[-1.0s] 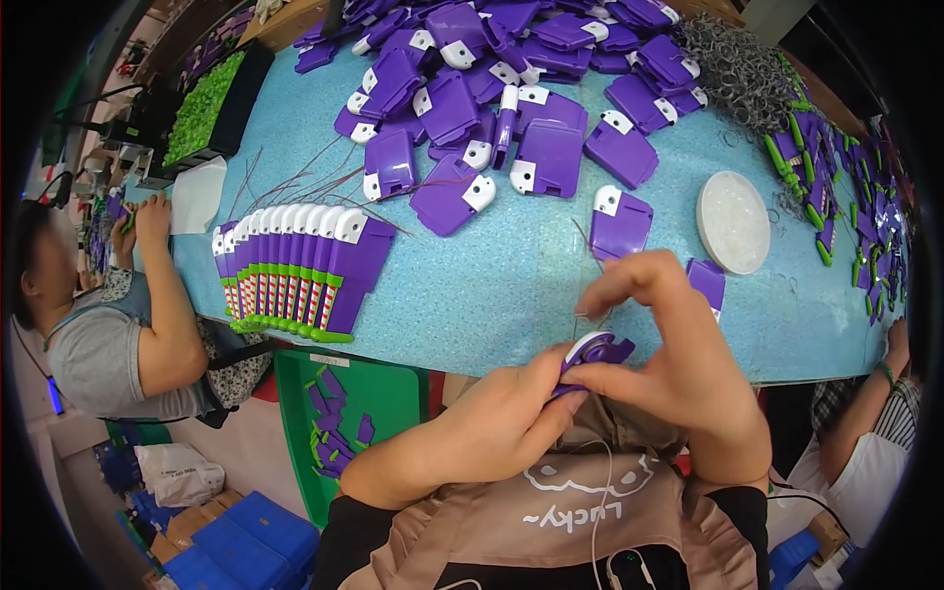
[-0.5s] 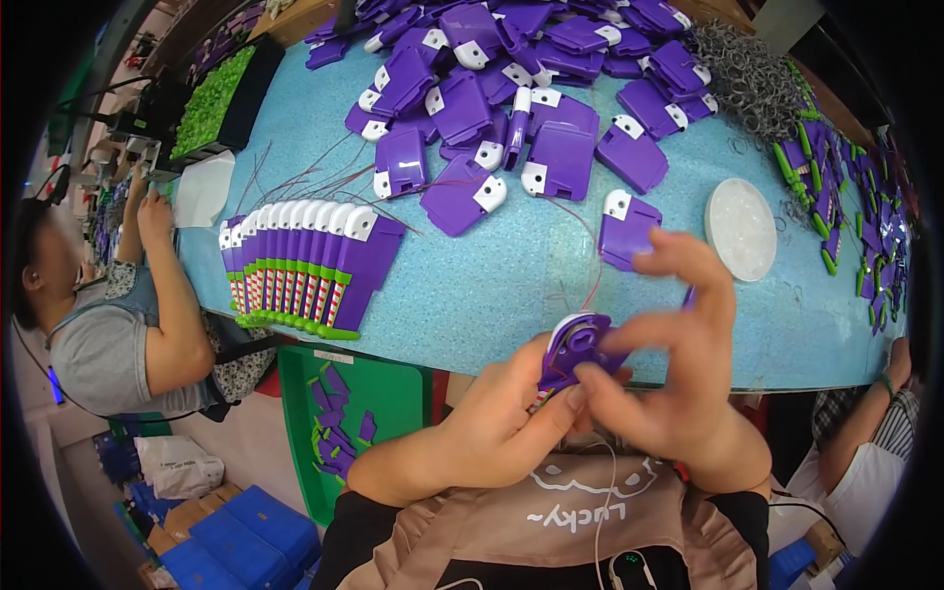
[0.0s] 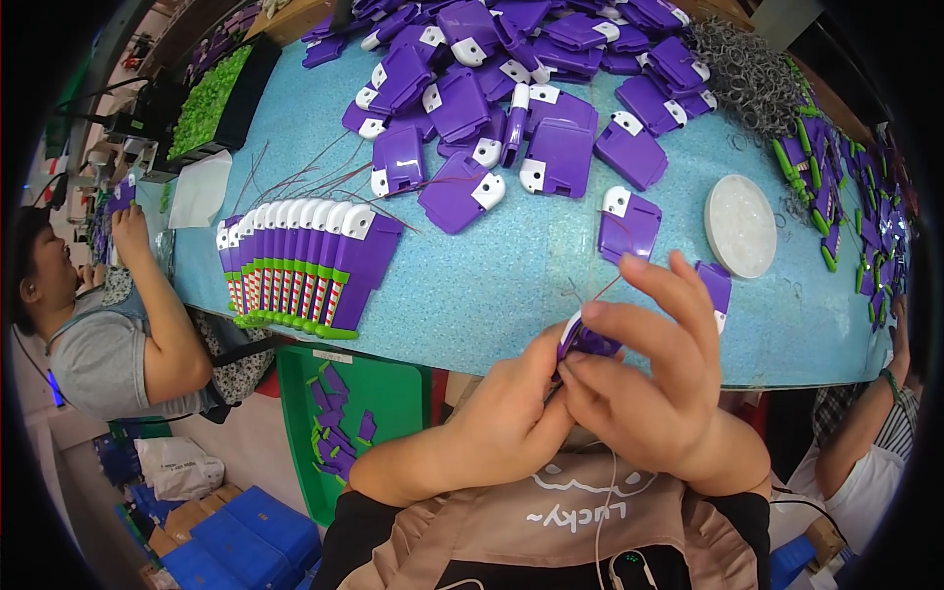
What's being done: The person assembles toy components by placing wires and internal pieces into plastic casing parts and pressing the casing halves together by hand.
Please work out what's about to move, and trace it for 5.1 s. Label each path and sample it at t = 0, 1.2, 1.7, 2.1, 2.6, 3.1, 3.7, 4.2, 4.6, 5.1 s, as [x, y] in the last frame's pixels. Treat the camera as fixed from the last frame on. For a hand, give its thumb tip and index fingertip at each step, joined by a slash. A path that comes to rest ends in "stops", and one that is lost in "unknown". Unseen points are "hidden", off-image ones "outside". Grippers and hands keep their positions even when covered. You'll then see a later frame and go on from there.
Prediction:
purple and white casing half with red wire: [586, 344] [590, 368] [564, 323] [597, 361] [604, 408] [549, 373] [555, 349] [483, 311] [383, 218] [377, 226]
purple and white casing cover: [630, 226] [619, 226] [692, 264] [605, 352] [604, 420] [548, 385] [558, 360] [488, 320] [386, 224] [381, 232]
purple wing piece with green edge: hidden hidden hidden hidden hidden [595, 389] [604, 398] [541, 355] [384, 253] [353, 294]
purple casing with white corner: [459, 195] [459, 195] [459, 195] [459, 195] [459, 195] [459, 195] [459, 195] [459, 195] [464, 188] [578, 228]
purple casing with white corner: [397, 161] [397, 161] [397, 161] [397, 161] [397, 161] [397, 161] [397, 161] [397, 161] [409, 147] [415, 173]
left hand: [577, 386]/[584, 318] [584, 406]/[597, 358] [561, 365]/[568, 306] [599, 400]/[604, 336] [599, 435]/[613, 386] [562, 401]/[567, 353] [531, 359]/[578, 336] [457, 315]/[494, 296] [393, 224]/[362, 164] [519, 426]/[483, 241]
right hand: [587, 373]/[599, 370] [638, 340]/[627, 221] [714, 283]/[726, 249] [627, 363]/[639, 322] [600, 445]/[633, 407] [590, 426]/[603, 395] [592, 450]/[607, 309] [520, 467]/[549, 221] [427, 198]/[407, 166] [594, 331]/[579, 289]

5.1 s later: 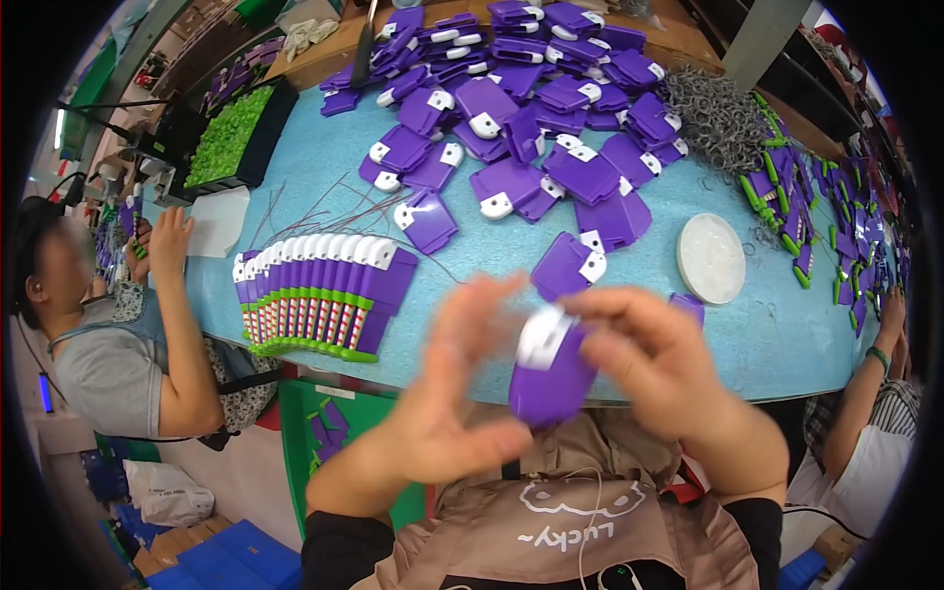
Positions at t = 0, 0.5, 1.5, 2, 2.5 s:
purple casing half with white corner: [550, 366] [576, 387] [606, 400] [621, 412] [639, 441]
purple casing cover: [556, 369] [583, 392] [617, 314] stops
purple wing piece with green edge: hidden hidden [785, 340] [590, 479] [596, 466]
left hand: [523, 429]/[493, 277] [579, 414]/[569, 334] [589, 392]/[619, 374] [607, 443]/[628, 428] [623, 481]/[632, 449]
right hand: [583, 351]/[570, 317] [603, 395]/[610, 373] [771, 361]/[780, 334] [648, 400]/[654, 361] [675, 364]/[692, 346]

